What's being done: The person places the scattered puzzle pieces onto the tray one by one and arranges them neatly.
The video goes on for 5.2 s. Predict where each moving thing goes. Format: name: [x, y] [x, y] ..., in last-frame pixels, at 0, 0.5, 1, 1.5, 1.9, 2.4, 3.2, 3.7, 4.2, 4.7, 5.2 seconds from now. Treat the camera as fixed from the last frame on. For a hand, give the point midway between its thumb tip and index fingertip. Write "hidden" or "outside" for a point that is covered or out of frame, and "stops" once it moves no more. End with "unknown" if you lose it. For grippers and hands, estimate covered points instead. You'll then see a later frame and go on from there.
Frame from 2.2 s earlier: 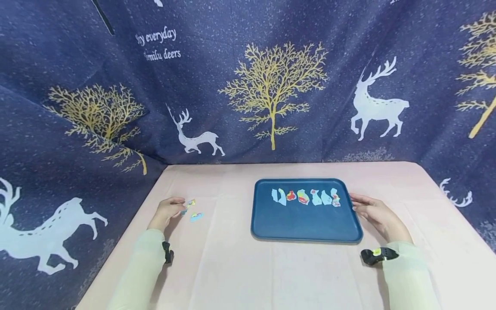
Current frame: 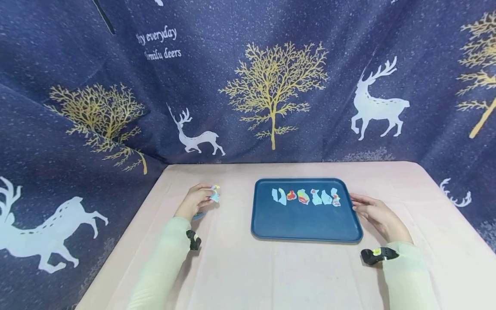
light blue puzzle piece with yellow tip: [215, 194] [236, 188] [255, 187] [266, 190] [268, 194] stops
left hand: [211, 190] [233, 185] [252, 185] [264, 188] [265, 192] [263, 192] [258, 189] [228, 190] [195, 198] [191, 212] [194, 217]

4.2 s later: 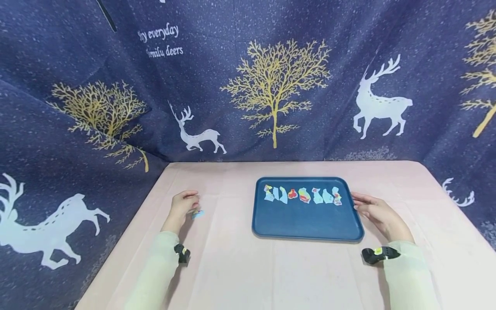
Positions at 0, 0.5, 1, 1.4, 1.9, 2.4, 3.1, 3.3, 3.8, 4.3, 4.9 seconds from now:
light blue puzzle piece: [198, 214] [198, 214] [199, 213] [200, 213] [203, 210] [232, 196] [279, 192] [285, 192] [307, 193] [328, 195] [341, 206]
left hand: [196, 196] [193, 210] [195, 215] [196, 216] [200, 208] [229, 195] [277, 189] [285, 189] [306, 191] [327, 193] [340, 205]

